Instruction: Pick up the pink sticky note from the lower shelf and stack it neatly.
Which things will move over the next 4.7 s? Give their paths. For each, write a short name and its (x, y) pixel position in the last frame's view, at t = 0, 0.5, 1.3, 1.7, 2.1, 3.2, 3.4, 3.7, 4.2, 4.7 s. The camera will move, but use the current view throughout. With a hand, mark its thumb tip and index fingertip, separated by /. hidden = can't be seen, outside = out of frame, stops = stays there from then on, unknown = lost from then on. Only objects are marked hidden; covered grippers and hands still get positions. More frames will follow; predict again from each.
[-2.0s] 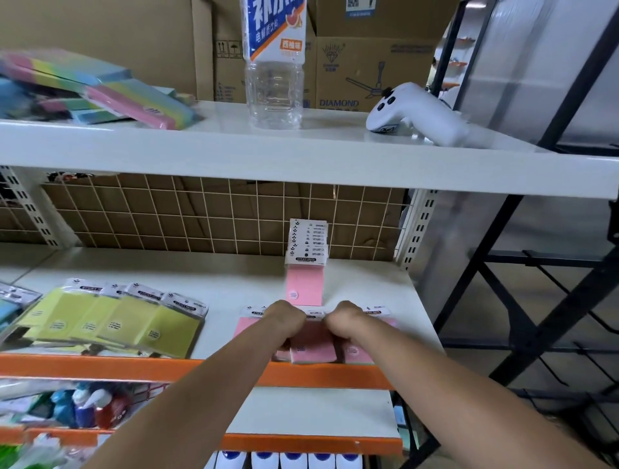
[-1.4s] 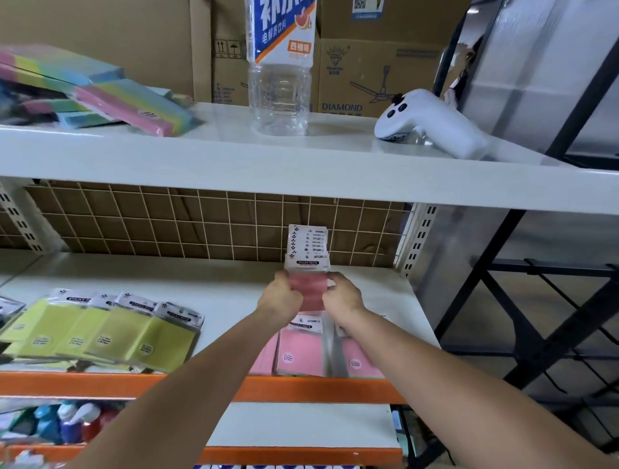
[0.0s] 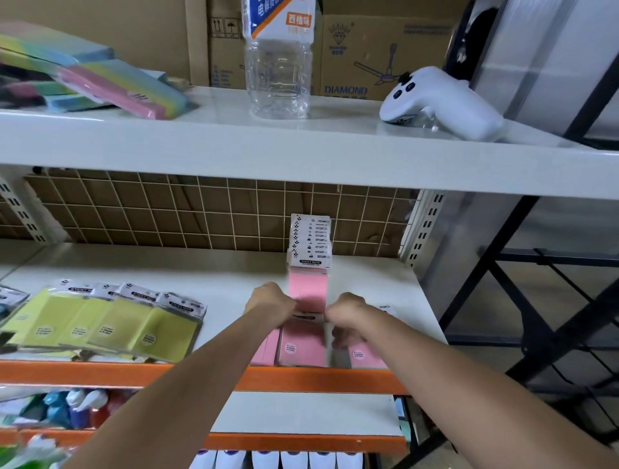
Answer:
pink sticky note pack: (303, 341) (305, 343) (322, 338) (317, 305) (318, 287) (309, 291) stops
pink sticky note pack: (267, 349) (267, 349) (267, 349) (267, 349) (267, 349) (267, 349) (267, 349) (267, 349) (251, 344) (254, 336)
left hand: (282, 303)/(275, 304) (288, 315)/(292, 321) (295, 316)/(298, 316) (298, 291)/(299, 291) (294, 287)/(302, 280) (283, 298)/(290, 298) (274, 290)/(280, 292) (247, 312)/(247, 317) (237, 323)/(229, 326) (243, 320)/(236, 323)
right hand: (330, 323)/(332, 327) (325, 329)/(325, 337) (332, 325)/(338, 338) (340, 297)/(336, 305) (339, 293)/(338, 293) (334, 301)/(333, 302) (332, 306)/(327, 308) (299, 328)/(294, 331) (271, 335)/(267, 337) (272, 332)/(270, 333)

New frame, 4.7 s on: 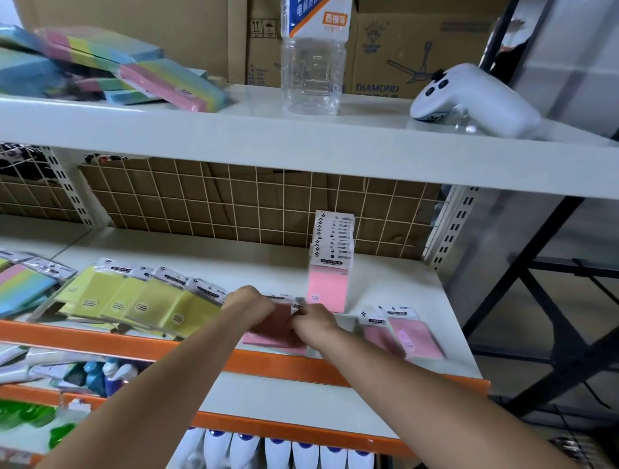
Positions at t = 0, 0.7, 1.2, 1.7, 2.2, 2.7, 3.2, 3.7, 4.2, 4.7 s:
pink sticky note pack: (275, 322) (334, 289) (329, 289) (326, 291) (326, 285) (326, 285) (326, 285) hidden hidden hidden
pink sticky note pack: (266, 340) (266, 340) (266, 340) (266, 340) (299, 335) (292, 328) (291, 291) (328, 295) stops
left hand: (265, 309)/(257, 312) (313, 288)/(315, 283) (306, 293)/(315, 289) (300, 299)/(302, 306) (314, 327)/(279, 303) (306, 312)/(270, 299) (313, 286)/(270, 272) (339, 296)/(306, 278) (309, 299)/(301, 289) (309, 309)/(310, 311)
right hand: (292, 323)/(289, 324) (356, 297)/(353, 290) (352, 301)/(349, 291) (347, 299)/(355, 288) (325, 309)/(321, 309) (317, 314)/(315, 313) (329, 311)/(328, 309) (339, 315)/(338, 312) (342, 306)/(348, 299) (337, 312)/(346, 301)

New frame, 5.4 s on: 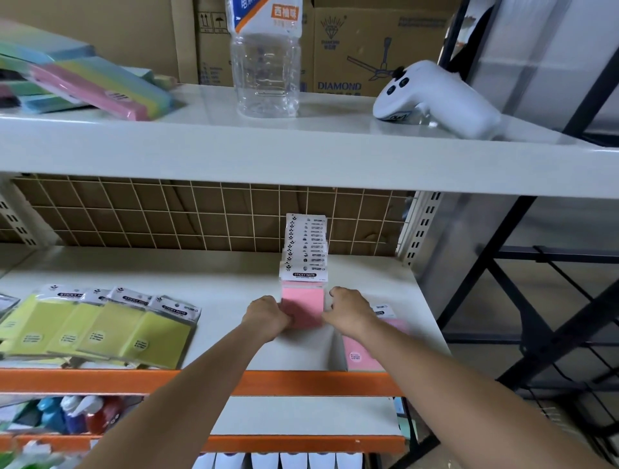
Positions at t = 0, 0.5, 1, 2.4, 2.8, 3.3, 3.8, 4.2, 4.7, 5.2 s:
pink sticky note pack: (392, 322) (392, 335) (384, 333) (302, 309) (303, 307) (307, 308) (306, 310) (306, 310) (306, 310) hidden
pink sticky note pack: (360, 354) (360, 354) (360, 354) (360, 354) (360, 354) (360, 354) (367, 345) (364, 343) (358, 313) (316, 309)
left hand: (292, 317)/(277, 317) (358, 318)/(347, 323) (372, 336)/(367, 332) (284, 315)/(277, 305) (289, 323)/(288, 316) (302, 302)/(276, 287) (346, 340)/(333, 334) (348, 348)/(336, 339) (341, 320)/(335, 302) (294, 321)/(291, 312)
right hand: (325, 313)/(331, 305) (394, 323)/(404, 324) (387, 338)/(395, 340) (327, 319)/(325, 306) (324, 321)/(321, 307) (344, 309)/(350, 299) (385, 336)/(396, 361) (374, 343)/(389, 353) (367, 316)/(379, 326) (333, 319)/(338, 308)

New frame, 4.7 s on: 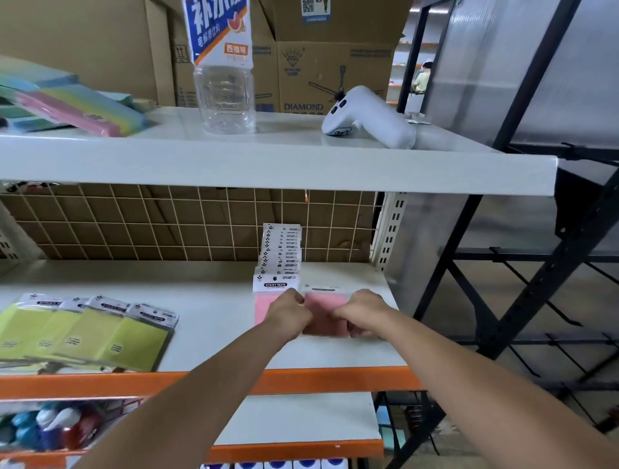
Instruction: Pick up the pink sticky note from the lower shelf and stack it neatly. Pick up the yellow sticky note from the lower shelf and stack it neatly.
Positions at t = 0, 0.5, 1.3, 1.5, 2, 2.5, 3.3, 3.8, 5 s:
pink sticky note pack: (325, 311) (286, 310) (275, 315) (276, 315) (275, 316) (270, 314) (259, 310) stops
yellow sticky note pack: (139, 340) (139, 340) (139, 340) (139, 340) (139, 340) (139, 340) (124, 342) (125, 337) (58, 258)
left hand: (310, 319)/(305, 303) (266, 322)/(263, 313) (264, 322)/(258, 335) (260, 328)/(254, 340) (253, 325)/(253, 331) (245, 322)/(238, 310) (92, 317)/(100, 318) (99, 324)/(102, 318) (77, 268)/(83, 266)
right hand: (334, 315)/(345, 324) (303, 319)/(308, 308) (292, 323)/(300, 316) (290, 324)/(299, 321) (290, 326)/(297, 323) (276, 339)/(295, 326) (149, 339)/(151, 349) (134, 333)/(161, 341) (110, 271)/(140, 254)

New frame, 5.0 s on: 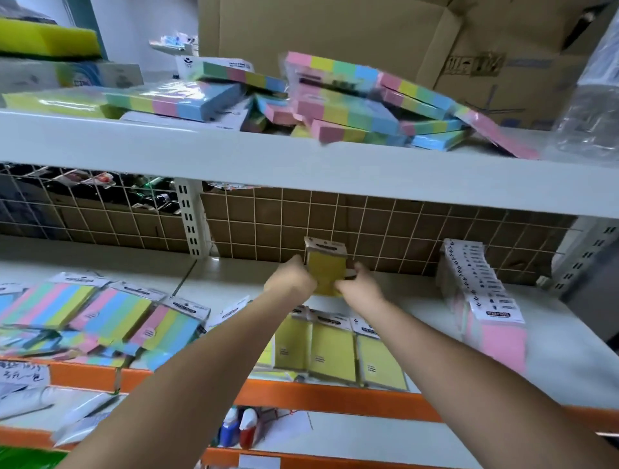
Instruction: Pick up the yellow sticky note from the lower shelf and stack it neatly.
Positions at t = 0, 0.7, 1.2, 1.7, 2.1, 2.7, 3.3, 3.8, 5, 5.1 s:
yellow sticky note pack: (325, 268) (307, 256) (308, 252) (308, 249) (313, 251) (313, 251) (313, 251) (313, 251) hidden hidden
yellow sticky note pack: (332, 348) (332, 348) (332, 348) (332, 348) (332, 348) (332, 348) (336, 342) (322, 278) (310, 255) (310, 255)
left hand: (311, 276)/(307, 273) (297, 272)/(296, 276) (293, 271)/(290, 268) (293, 269)/(290, 261) (292, 274)/(288, 273) (312, 307)/(307, 309) (324, 312)/(314, 320) (305, 274)/(296, 262) (297, 274)/(298, 267) (296, 276)/(296, 265)
right hand: (336, 281)/(349, 264) (319, 281)/(317, 264) (319, 280)/(316, 256) (319, 281)/(324, 253) (323, 284)/(324, 266) (353, 325)/(364, 334) (344, 324)/(352, 334) (336, 280)/(337, 283) (316, 273)/(333, 253) (316, 272)/(334, 254)

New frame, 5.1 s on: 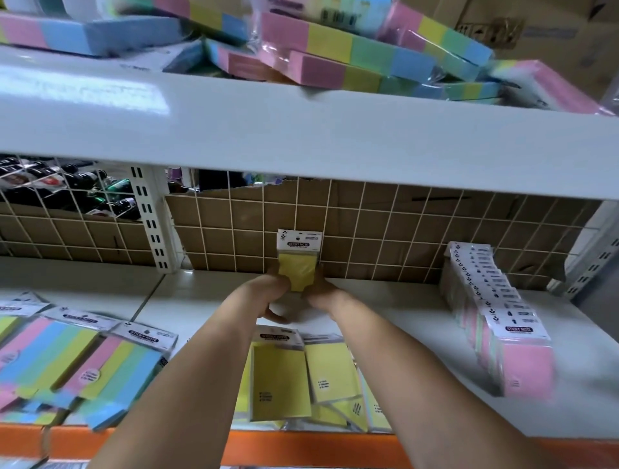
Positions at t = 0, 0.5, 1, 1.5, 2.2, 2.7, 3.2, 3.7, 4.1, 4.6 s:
yellow sticky note pack: (280, 376) (280, 376) (280, 376) (283, 377) (287, 327) (298, 283) (298, 270) stops
left hand: (282, 291)/(282, 277) (283, 287)/(280, 289) (265, 310)/(268, 311) (255, 336)/(248, 342) (272, 286)/(274, 277) (280, 264)/(268, 268) (291, 289)/(285, 285) (288, 290)/(293, 286) (291, 289)/(285, 284) (313, 326)/(302, 325)
right hand: (305, 284)/(326, 263) (314, 295)/(314, 281) (306, 332)/(320, 347) (282, 349)/(317, 381) (294, 313)/(312, 322) (308, 290)/(316, 286) (309, 292)/(313, 277) (307, 299)/(302, 279) (324, 300)/(322, 282) (347, 334)/(354, 339)

